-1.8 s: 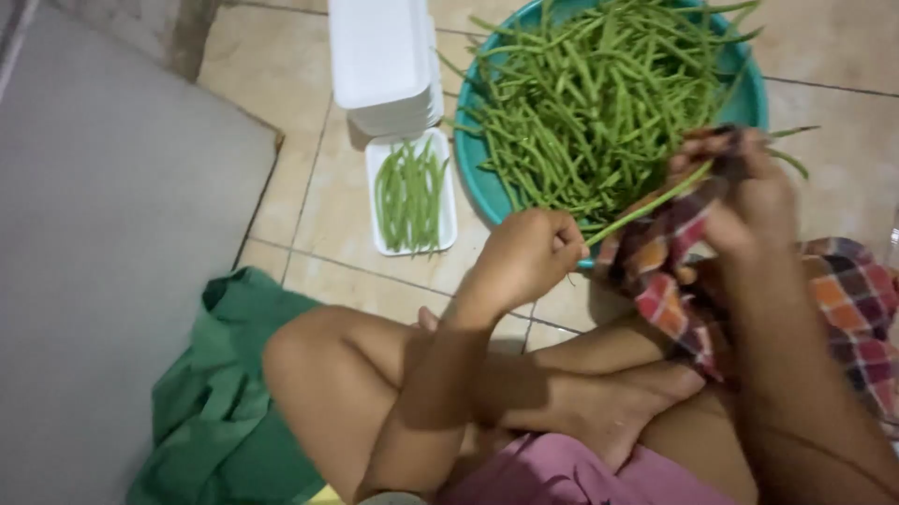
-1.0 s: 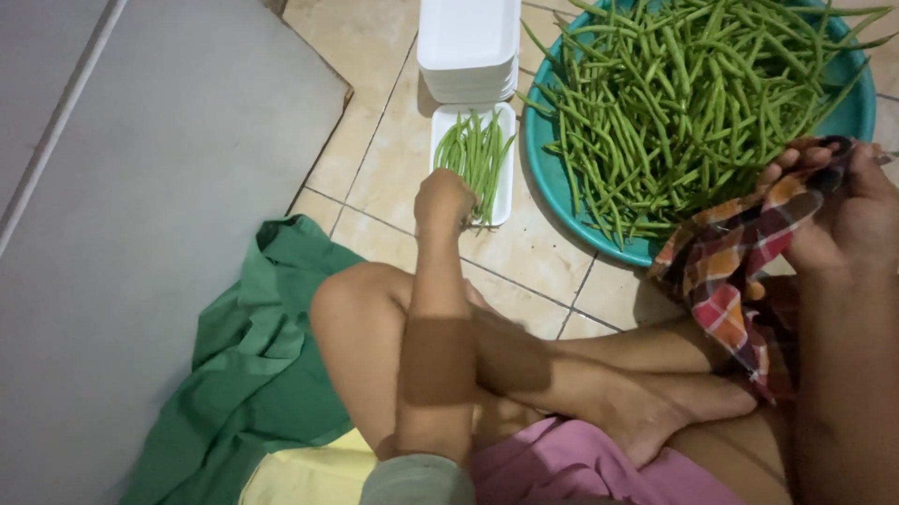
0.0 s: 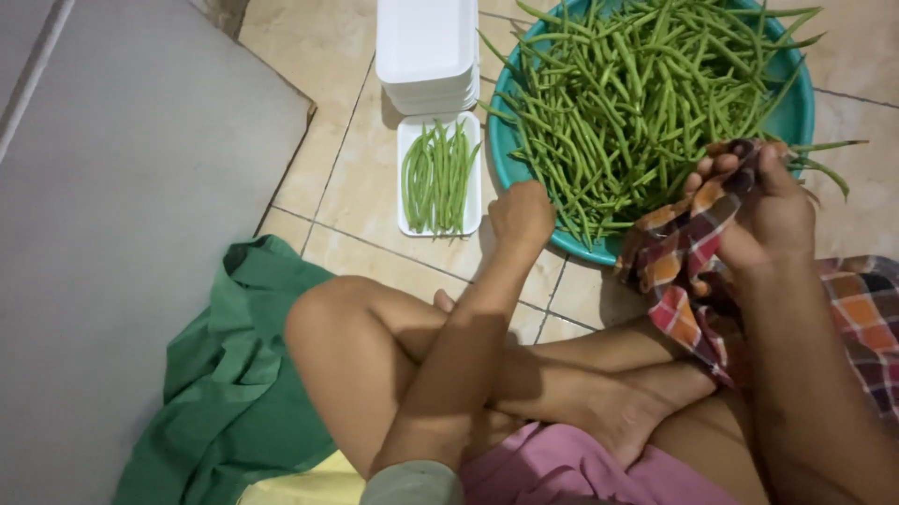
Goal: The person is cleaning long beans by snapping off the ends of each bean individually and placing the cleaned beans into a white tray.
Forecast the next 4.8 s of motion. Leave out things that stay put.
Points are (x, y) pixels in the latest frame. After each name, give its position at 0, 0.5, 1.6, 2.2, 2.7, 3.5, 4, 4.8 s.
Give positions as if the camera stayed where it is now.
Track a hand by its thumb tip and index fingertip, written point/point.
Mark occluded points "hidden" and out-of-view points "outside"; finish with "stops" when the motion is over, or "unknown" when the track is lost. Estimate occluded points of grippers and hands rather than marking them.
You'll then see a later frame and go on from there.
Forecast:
plaid cloth: (685, 281) (679, 300) (725, 298) (802, 301) (830, 294) (837, 290) (821, 293) (839, 290)
green bean: hidden (603, 184) (714, 197) (695, 141) (704, 182) (716, 154) (667, 231) (599, 171)
left hand: (542, 206)/(534, 211) (596, 188)/(586, 187) (656, 255)/(654, 246) (635, 195)/(642, 184) (647, 228)/(655, 224) (636, 211)/(639, 202) (631, 179)/(632, 154) (555, 138)/(554, 123)
right hand: (775, 142)/(741, 146) (715, 155)/(644, 158) (818, 107)/(783, 127) (688, 173)/(658, 181) (772, 131)/(717, 130) (796, 124)/(739, 123) (653, 191)/(652, 232) (640, 220)/(663, 271)

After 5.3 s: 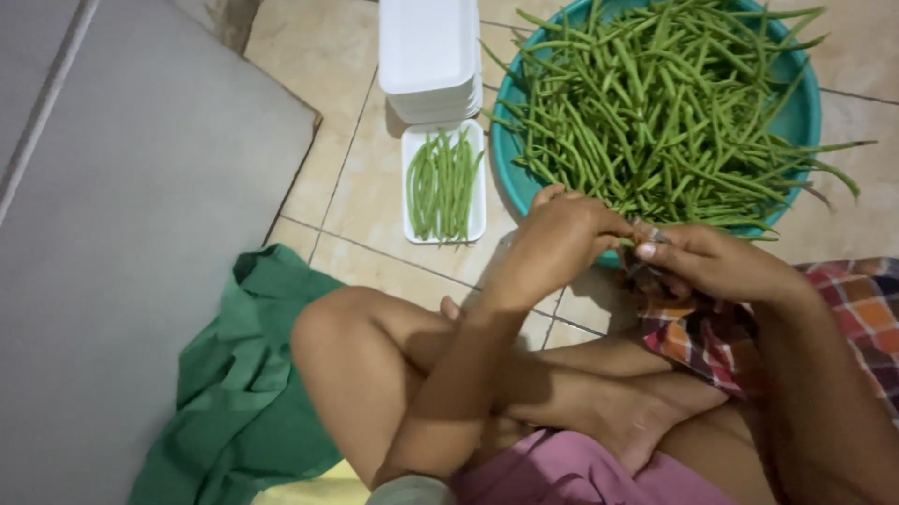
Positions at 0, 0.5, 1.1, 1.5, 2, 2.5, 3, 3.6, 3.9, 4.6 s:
plaid cloth: (730, 330) (695, 318) (691, 321) (691, 318) (701, 314) (767, 302) (793, 298) (816, 294) (791, 295) (812, 293)
green bean: (625, 241) (414, 184) (415, 185) hidden hidden hidden hidden hidden hidden hidden
green bean: hidden hidden hidden hidden (581, 236) (659, 165) (675, 196) (644, 173) (658, 157) (685, 188)
left hand: (611, 249)/(627, 239) (403, 179)/(407, 169) (404, 190)/(409, 182) (421, 179)/(428, 173) (578, 204)/(573, 203) (629, 202)/(631, 198) (658, 228)/(652, 222) (632, 189)/(646, 193) (628, 190)/(635, 203) (653, 211)/(657, 228)
right hand: (648, 254)/(640, 275) (676, 223)/(670, 248) (673, 213)/(661, 239) (681, 205)/(653, 208) (684, 182)/(648, 206) (653, 199)/(631, 217) (701, 156)/(669, 162) (787, 129)/(706, 120) (655, 184)/(637, 204) (734, 142)/(698, 137)

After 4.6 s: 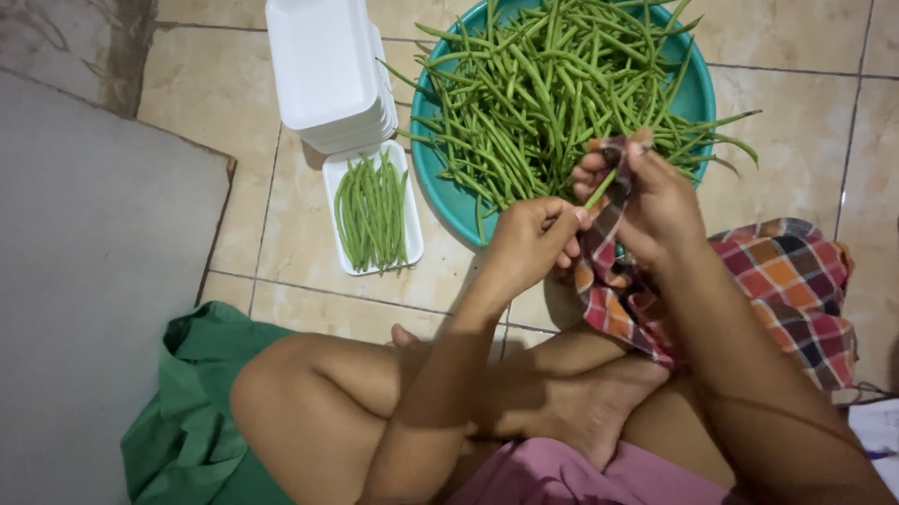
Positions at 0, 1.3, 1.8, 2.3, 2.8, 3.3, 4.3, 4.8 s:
plaid cloth: (728, 274) (706, 289) (616, 309) (606, 305) (609, 309) (609, 308) (627, 311) (692, 292)
white foam tray with beans: (372, 206) (372, 206) (372, 206) (372, 206) (372, 206) (377, 211) (388, 219) (388, 219)
green bean: (601, 191) (545, 192) (393, 143) (354, 192) hidden hidden hidden hidden
green bean: hidden hidden hidden hidden hidden hidden (476, 233) (540, 181)
left hand: (576, 218)/(583, 232) (540, 175)/(537, 172) (395, 144)/(396, 139) (352, 196)/(363, 197) (310, 220)/(312, 208) (336, 241)/(342, 233) (474, 262)/(469, 275) (536, 222)/(540, 217)
right hand: (637, 142)/(605, 142) (558, 203)/(551, 221) (571, 218)/(551, 213) (580, 208)/(564, 212) (584, 205)/(565, 206) (584, 200)/(566, 203) (598, 185)/(574, 178) (575, 211)/(555, 210)

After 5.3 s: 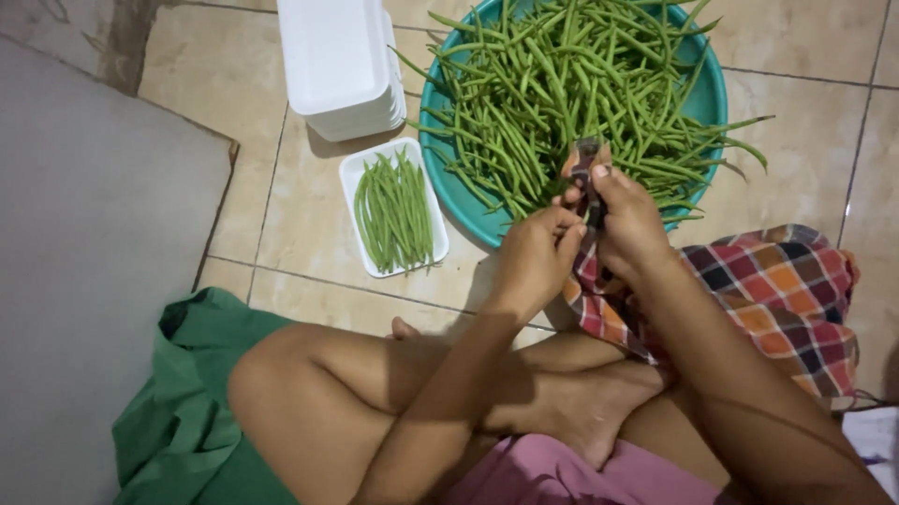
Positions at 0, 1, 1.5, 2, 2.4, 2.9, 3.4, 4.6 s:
plaid cloth: (719, 283) (720, 281) (745, 278) (721, 282) (735, 276) (749, 277) (737, 282) (623, 304)
green bean: (584, 205) (588, 165) (612, 190) (580, 158) (599, 199) (596, 167) (568, 199) (348, 194)
left hand: (583, 232)/(580, 228) (572, 213)/(575, 213) (577, 227)/(586, 232) (551, 200)/(566, 208) (574, 217)/(581, 229) (563, 203)/(575, 213) (556, 190)/(553, 181) (337, 172)/(334, 163)
right hand: (599, 164)/(586, 172) (589, 174)/(580, 174) (657, 133)/(628, 133) (594, 187)/(571, 194) (632, 148)/(618, 157) (712, 121)/(660, 119) (604, 171)/(598, 182) (586, 214)/(568, 217)

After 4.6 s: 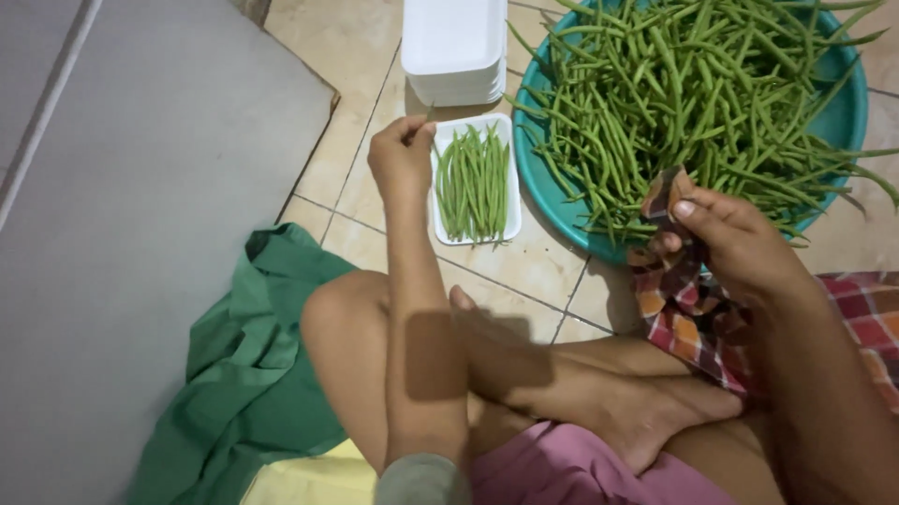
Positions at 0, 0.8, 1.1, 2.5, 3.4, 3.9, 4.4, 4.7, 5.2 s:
plaid cloth: (705, 309) (710, 315) (712, 311) (819, 309) (849, 301) (844, 305) (767, 299) (851, 304) (856, 305)
green bean: (435, 154) (443, 183) hidden hidden hidden hidden hidden hidden hidden
green bean: hidden hidden hidden (685, 167) (690, 163) (691, 206) (711, 198) (687, 203) (672, 230)
left hand: (429, 131)/(427, 123) (437, 168)/(435, 174) (543, 173)/(545, 193) (672, 220)/(669, 205) (652, 206)/(665, 197) (658, 234)/(668, 226) (662, 236)/(676, 226) (661, 226)/(673, 218) (647, 196)/(645, 185)
right hand: (682, 209)/(660, 209) (704, 203)/(685, 198) (712, 192)/(683, 195) (692, 177)/(680, 187) (772, 139)/(706, 145) (730, 153)/(701, 151) (855, 118)/(801, 118) (726, 156)/(690, 152) (668, 201)/(652, 214)

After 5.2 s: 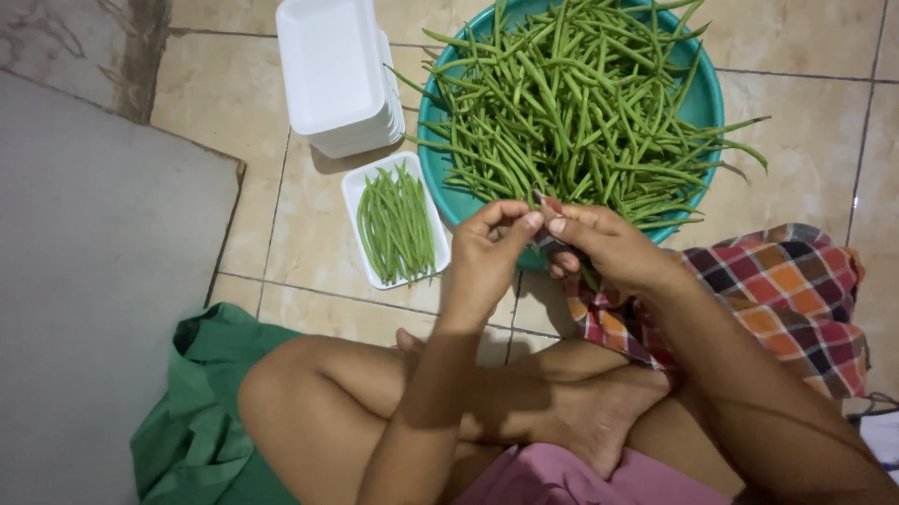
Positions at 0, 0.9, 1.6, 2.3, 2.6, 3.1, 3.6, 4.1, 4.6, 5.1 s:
plaid cloth: (723, 283) (708, 286) (727, 283) (712, 287) (717, 287) (702, 287) (635, 291) (616, 291) (617, 297) (613, 303)
green bean: (565, 245) (575, 169) (605, 204) (585, 199) (585, 207) (572, 171) (515, 215) (340, 223) (362, 239) hidden
left hand: (534, 219)/(532, 209) (557, 228)/(549, 217) (564, 253)/(575, 242) (582, 247)/(570, 228) (579, 247)/(576, 239) (546, 233)/(556, 242) (504, 241)/(516, 239) (334, 255)/(346, 262) (353, 263)/(358, 265) (459, 215)/(452, 177)
right hand: (556, 219)/(545, 233) (571, 200)/(556, 204) (638, 152)/(608, 153) (591, 185)/(577, 186) (601, 174)/(574, 167) (563, 202)/(552, 205) (672, 152)/(646, 148) (656, 159)/(628, 159) (657, 161)/(626, 161) (629, 178)/(590, 184)

